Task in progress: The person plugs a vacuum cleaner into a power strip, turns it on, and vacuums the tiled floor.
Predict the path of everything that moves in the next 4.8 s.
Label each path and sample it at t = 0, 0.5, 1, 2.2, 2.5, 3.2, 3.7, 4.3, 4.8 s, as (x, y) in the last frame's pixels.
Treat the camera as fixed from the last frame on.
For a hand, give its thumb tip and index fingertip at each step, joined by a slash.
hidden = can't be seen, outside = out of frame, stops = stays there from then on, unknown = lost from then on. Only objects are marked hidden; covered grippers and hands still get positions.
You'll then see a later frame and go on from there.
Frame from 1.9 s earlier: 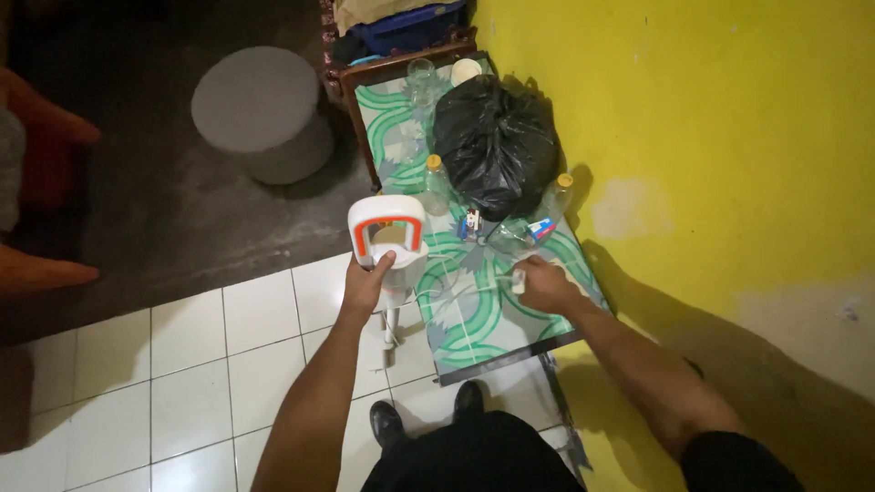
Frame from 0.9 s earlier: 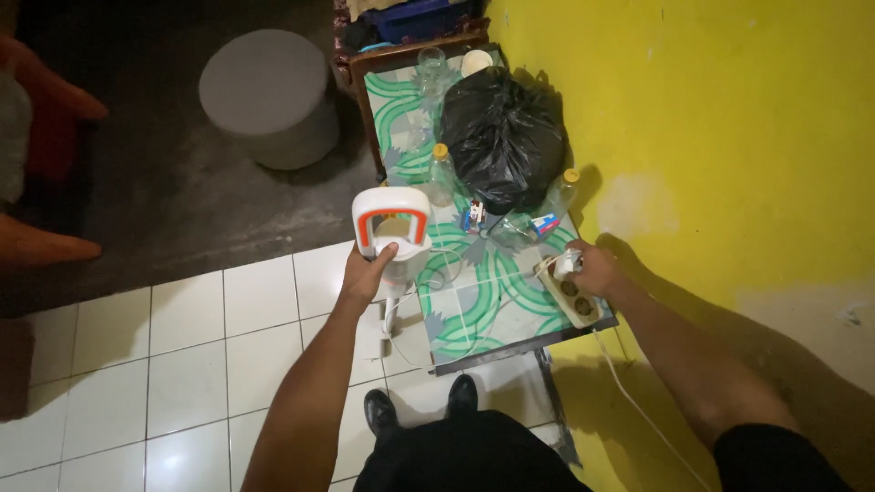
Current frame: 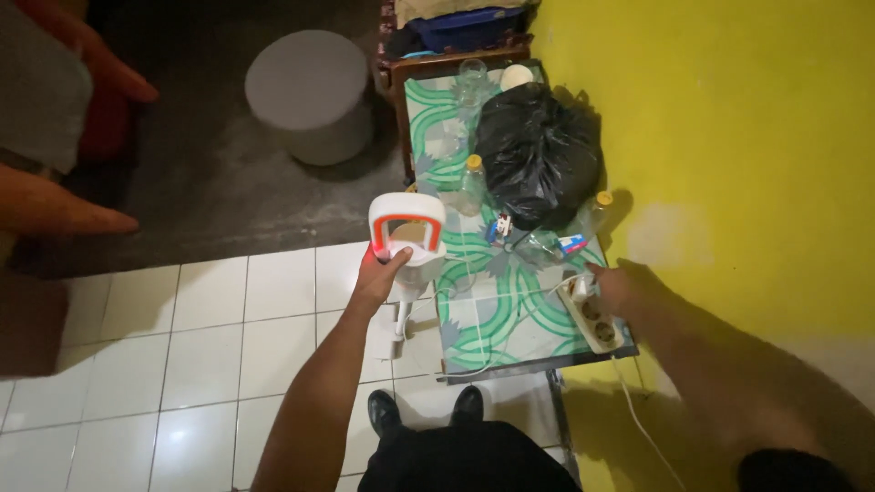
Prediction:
white and orange stick vacuum cleaner: (412, 258) (409, 267) (360, 261) (277, 296) (275, 302) (289, 315) (290, 312) (311, 323) (328, 320)
left hand: (409, 251)/(399, 238) (407, 260)/(396, 246) (372, 266)/(361, 258) (279, 301)/(265, 301) (319, 327)/(324, 328) (359, 316)/(361, 314) (368, 314)/(365, 313) (357, 328)/(369, 321) (316, 325)/(348, 308)
right hand: (602, 301)/(591, 267) (485, 220)/(486, 204) (310, 245)/(356, 238) (249, 285)/(280, 283) (272, 288)/(294, 294) (296, 305)/(318, 311) (300, 300)/(322, 305) (322, 317)/(314, 303) (336, 312)/(313, 302)

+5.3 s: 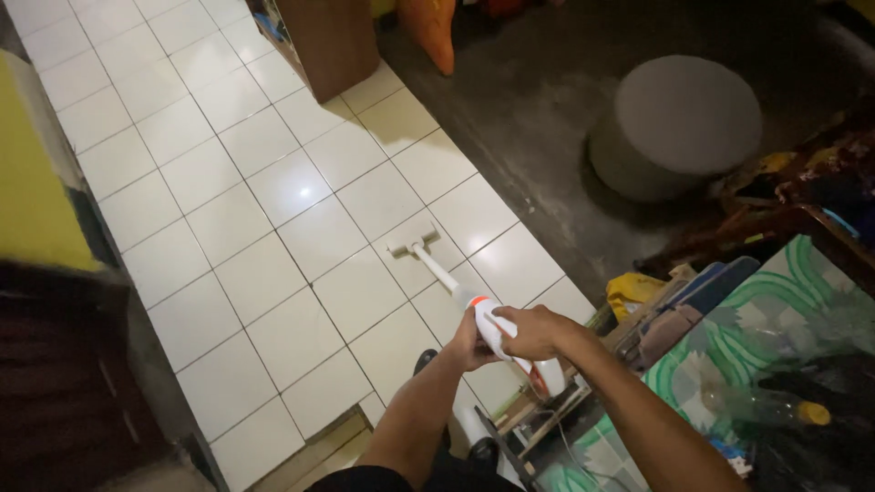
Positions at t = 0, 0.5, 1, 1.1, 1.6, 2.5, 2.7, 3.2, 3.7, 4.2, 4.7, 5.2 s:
white and orange stick vacuum cleaner: (488, 318) (469, 288) (469, 288) (468, 289) (477, 287) (480, 288) (478, 290) (479, 291) (465, 270) (440, 225) (408, 164) (405, 142)
left hand: (475, 305)/(503, 319) (459, 274)/(484, 294) (461, 276)/(489, 292) (459, 276)/(486, 293) (468, 272)/(490, 283) (470, 272)/(493, 286) (469, 275)/(490, 287) (476, 273)/(495, 285) (453, 255)/(474, 265) (430, 213)/(431, 213) (412, 179)/(412, 167) (420, 157)/(409, 152)
right hand: (505, 345)/(498, 308) (478, 309)/(470, 274) (480, 318)/(469, 278) (482, 316)/(471, 281) (493, 310)/(479, 277) (499, 311)/(489, 287) (500, 313)/(490, 295) (498, 313)/(486, 273) (485, 292)/(482, 259) (440, 226)/(443, 226) (406, 158)/(409, 160) (403, 136)/(401, 130)

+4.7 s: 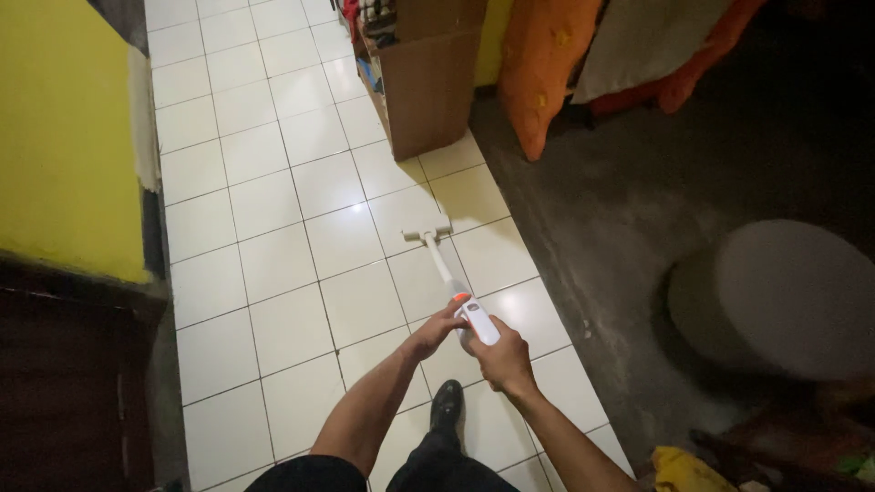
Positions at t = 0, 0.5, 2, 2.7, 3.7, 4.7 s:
white and orange stick vacuum cleaner: (469, 314) (471, 284) (563, 332) (522, 241) (542, 251) (585, 311)
left hand: (468, 320)/(471, 297) (483, 292)/(471, 276) (575, 337)/(558, 324) (536, 245)/(524, 242) (555, 253)/(542, 249) (600, 309)/(577, 302)
right hand: (470, 335)/(473, 329) (473, 303)/(472, 287) (586, 357)/(577, 348) (536, 250)/(527, 240) (564, 261)/(554, 245) (613, 326)/(596, 307)

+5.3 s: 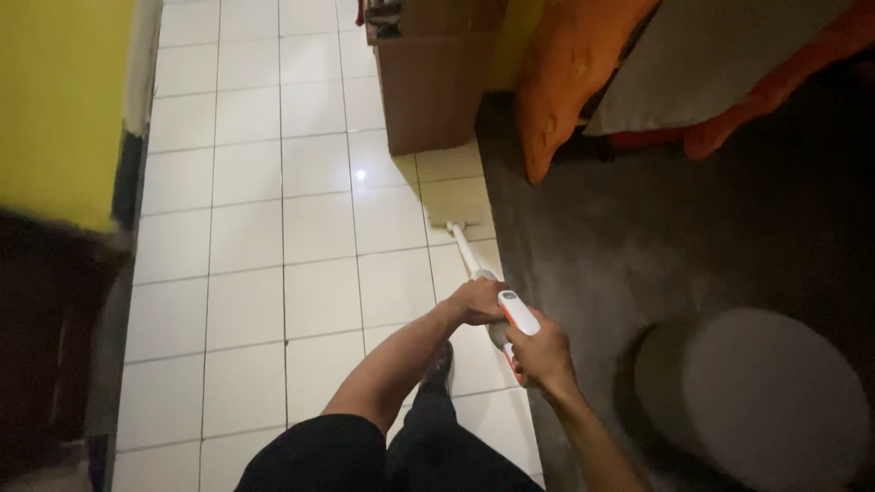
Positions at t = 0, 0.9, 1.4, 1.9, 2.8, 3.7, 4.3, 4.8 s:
white and orange stick vacuum cleaner: (502, 307) (500, 242) (520, 300) (555, 366) (531, 291) (458, 225) (496, 297) (529, 344)
left hand: (518, 314)/(502, 300) (514, 249)/(504, 238) (535, 303)/(515, 293) (568, 367)/(552, 352) (544, 292)/(527, 283) (471, 239)/(456, 230) (510, 305)/(495, 292) (537, 345)/(518, 331)
right hand: (511, 330)/(511, 307) (506, 252)/(506, 237) (531, 321)/(528, 300) (577, 388)/(574, 371) (552, 305)/(542, 283) (454, 235)/(456, 225) (509, 314)/(508, 295) (547, 361)/(542, 353)

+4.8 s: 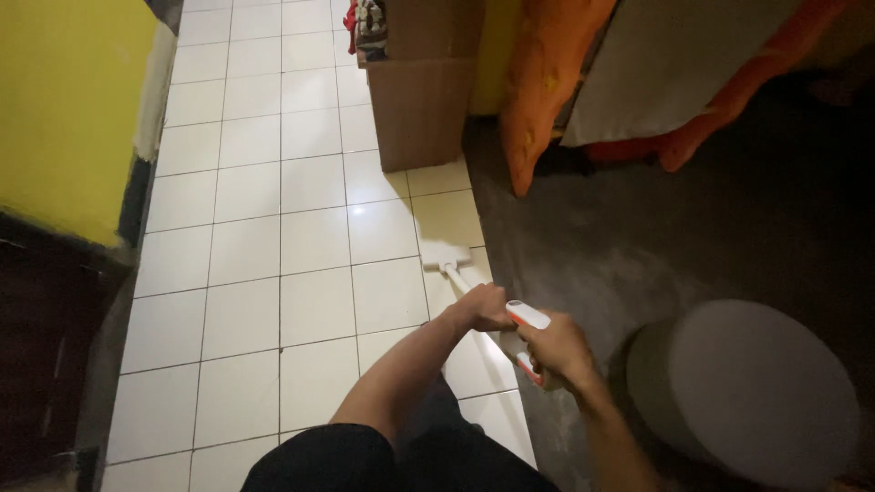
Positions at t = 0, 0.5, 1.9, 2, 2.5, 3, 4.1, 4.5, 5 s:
white and orange stick vacuum cleaner: (509, 323) (506, 293) (480, 206) (479, 213) (476, 266) (477, 293) (439, 199) (436, 190) (439, 226)
left hand: (518, 328)/(501, 318) (514, 296)/(494, 292) (497, 216)/(482, 212) (496, 223)/(480, 220) (485, 274)/(482, 263) (487, 297)/(483, 285) (453, 211)/(445, 205) (451, 201)/(440, 198) (452, 236)/(443, 228)
right hand: (522, 329)/(518, 325) (519, 297)/(516, 295) (489, 209)/(488, 201) (489, 216)/(487, 209) (487, 268)/(483, 268) (488, 291)/(488, 294) (442, 193)/(441, 189) (442, 186)/(441, 184) (446, 228)/(446, 223)

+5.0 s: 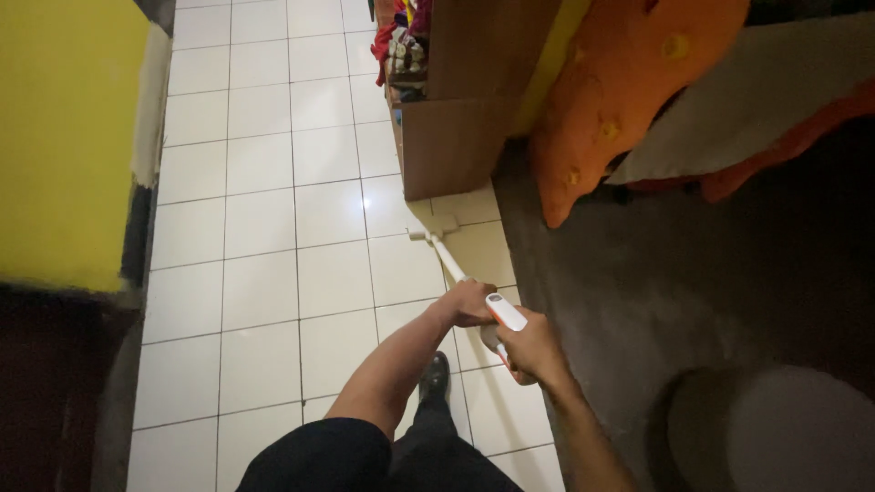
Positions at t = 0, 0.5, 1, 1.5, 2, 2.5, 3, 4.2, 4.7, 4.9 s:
white and orange stick vacuum cleaner: (489, 313) (519, 388) (527, 417) (518, 383) (520, 323) (521, 285) (525, 354) outside (564, 447) (550, 405)
left hand: (502, 319)/(489, 303) (524, 386)/(523, 365) (532, 410)/(533, 389) (517, 377)/(514, 358) (529, 333)/(518, 314) (531, 299)/(521, 282) (534, 368)/(526, 345) outside/(563, 472) (573, 453)/(562, 418) (561, 414)/(544, 381)
right hand: (504, 330)/(501, 318) (534, 406)/(532, 402) (537, 425)/(543, 437) (525, 397)/(525, 391) (527, 338)/(527, 330) (526, 299)/(528, 286) (530, 378)/(537, 356) outside (584, 477)/(582, 443) (565, 435)/(565, 404)

